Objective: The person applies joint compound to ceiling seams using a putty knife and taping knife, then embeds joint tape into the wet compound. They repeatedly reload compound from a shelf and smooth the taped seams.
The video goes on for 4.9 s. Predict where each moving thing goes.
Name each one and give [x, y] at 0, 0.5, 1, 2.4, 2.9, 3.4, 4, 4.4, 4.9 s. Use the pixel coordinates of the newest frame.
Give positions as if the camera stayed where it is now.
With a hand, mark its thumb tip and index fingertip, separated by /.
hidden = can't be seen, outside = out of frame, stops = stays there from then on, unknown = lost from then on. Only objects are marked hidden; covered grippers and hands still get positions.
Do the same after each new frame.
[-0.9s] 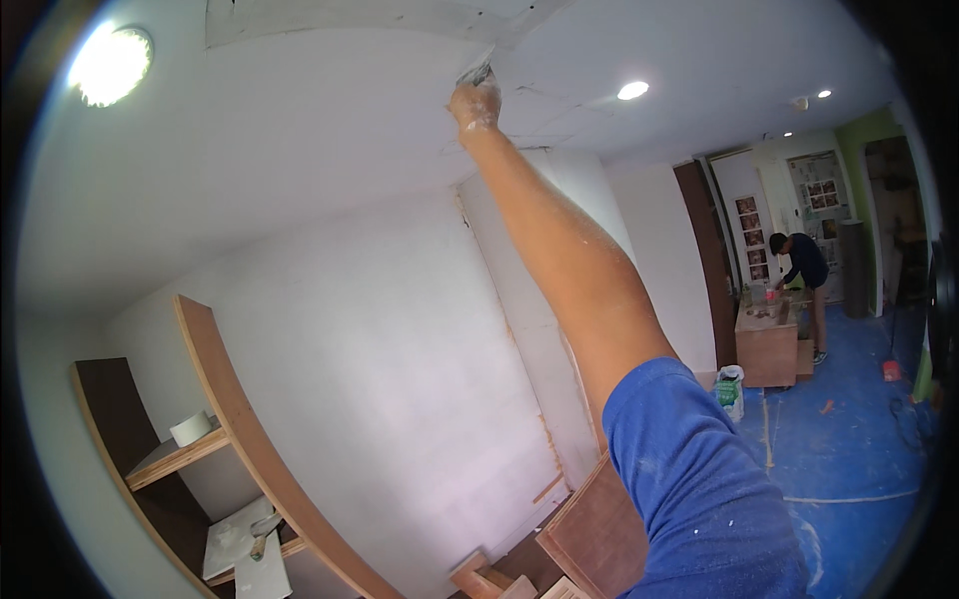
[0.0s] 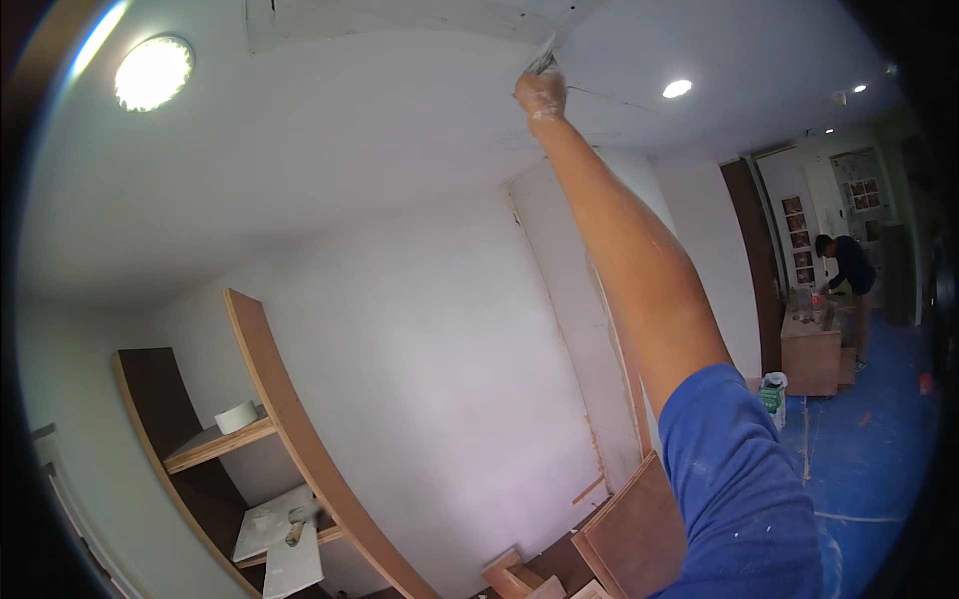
flat rectangular metal scraper with black grip: [542, 60] [465, 75] [335, 53] [267, 516] [270, 511] [443, 570] [584, 583] [508, 545] [492, 542]
wide putty knife with wooden handle: [300, 518] [300, 518] [300, 518] [300, 518] [300, 518] [300, 518] [271, 501] [358, 580] [450, 588]
right hand: [525, 73]/[532, 58] [456, 94]/[468, 71] [315, 103]/[349, 57] [270, 522]/[265, 516] [278, 514]/[276, 512] [455, 573]/[450, 572] [595, 584]/[587, 576] [522, 553]/[514, 545] [502, 555]/[493, 548]

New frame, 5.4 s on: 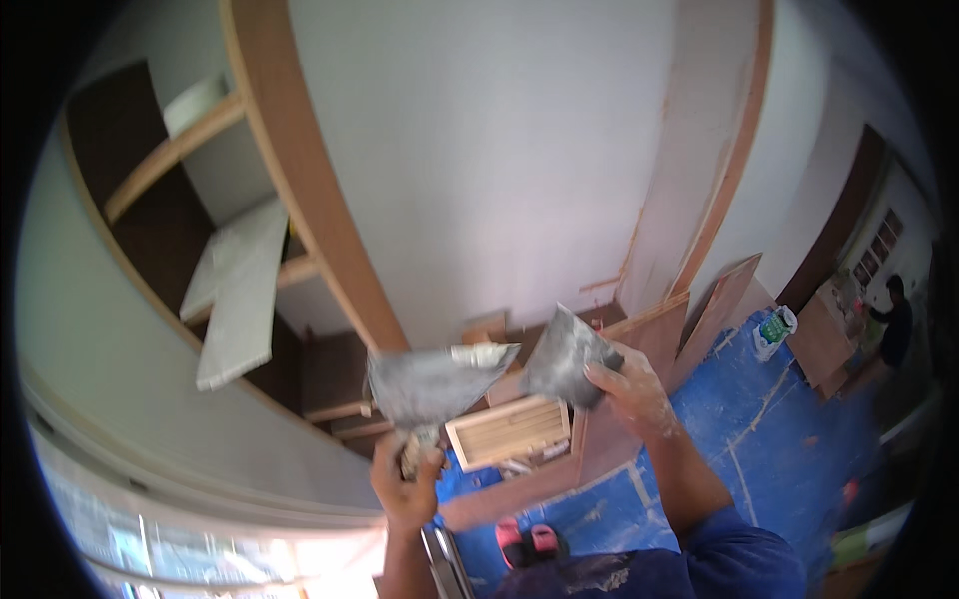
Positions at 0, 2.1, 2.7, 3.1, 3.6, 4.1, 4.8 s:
flat rectangular metal scraper with black grip: [571, 358] [583, 402] hidden hidden hidden hidden hidden
wide putty knife with wooden handle: [429, 389] [465, 425] hidden hidden hidden hidden [332, 519]
left hand: [437, 453]/[413, 431] [459, 484]/[450, 464] [381, 512]/[365, 494] [378, 551]/[360, 535] [374, 555]/[356, 540] [379, 561]/[360, 548] [326, 552]/[331, 525]
right hand: [566, 391]/[557, 377] [588, 428]/[565, 404] unknown

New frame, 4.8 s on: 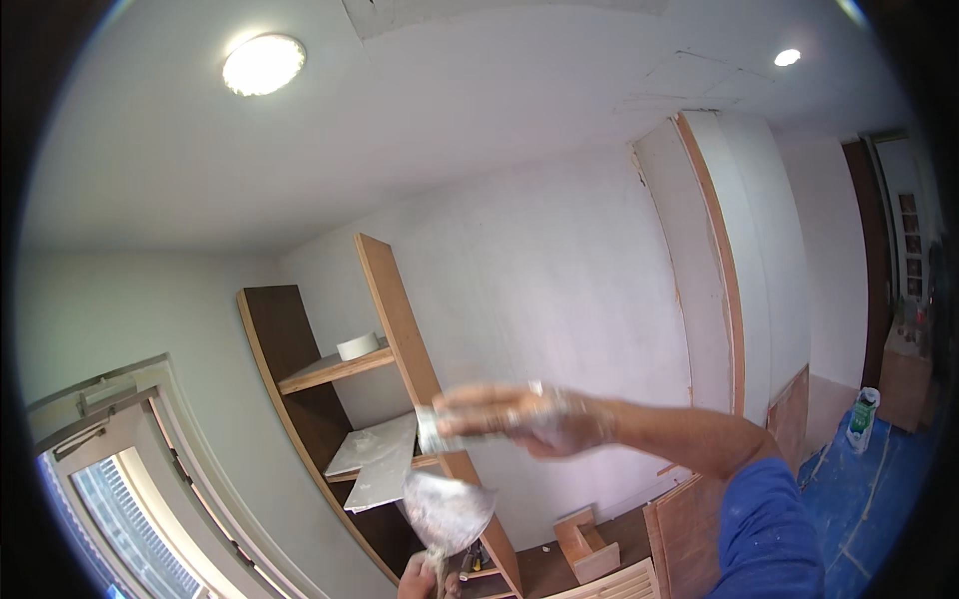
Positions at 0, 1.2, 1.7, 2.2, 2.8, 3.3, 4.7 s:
flat rectangular metal scraper with black grip: [450, 427] [541, 496] [503, 457] [473, 33] [361, 65] [484, 32] [622, 450]
wide putty knife with wooden handle: [445, 517] [489, 505] [463, 485] [407, 569] hidden hidden [557, 448]
left hand: [425, 571]/[434, 561] [461, 550]/[471, 544] [461, 543]/[447, 526] outside outside outside [541, 502]/[531, 486]
right hand: [499, 424]/[442, 418] [552, 486]/[508, 474] [522, 439]/[494, 446] [464, 64]/[471, 38] [349, 101]/[366, 51] [459, 39]/[486, 15] [645, 439]/[621, 442]

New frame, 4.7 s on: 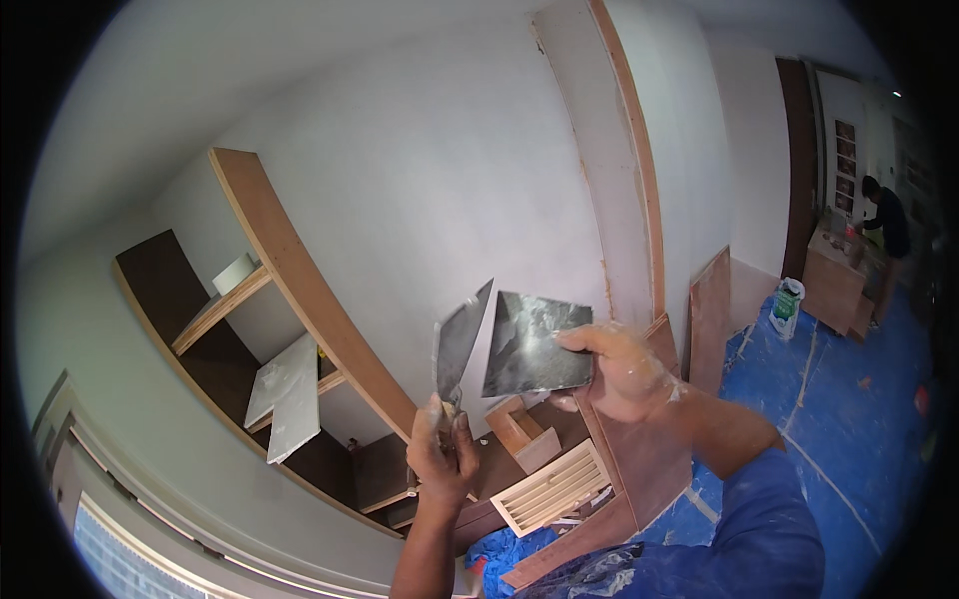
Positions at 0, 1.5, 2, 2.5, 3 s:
flat rectangular metal scraper with black grip: [536, 344] outside outside hidden [345, 296]
wide putty knife with wooden handle: [457, 347] hidden hidden hidden [396, 456]
left hand: [454, 415]/[436, 399] [412, 575]/[395, 569] [411, 576]/[396, 570] [419, 560]/[402, 550] [392, 527]/[399, 516]
right hand: [563, 328]/[533, 333] outside outside unknown

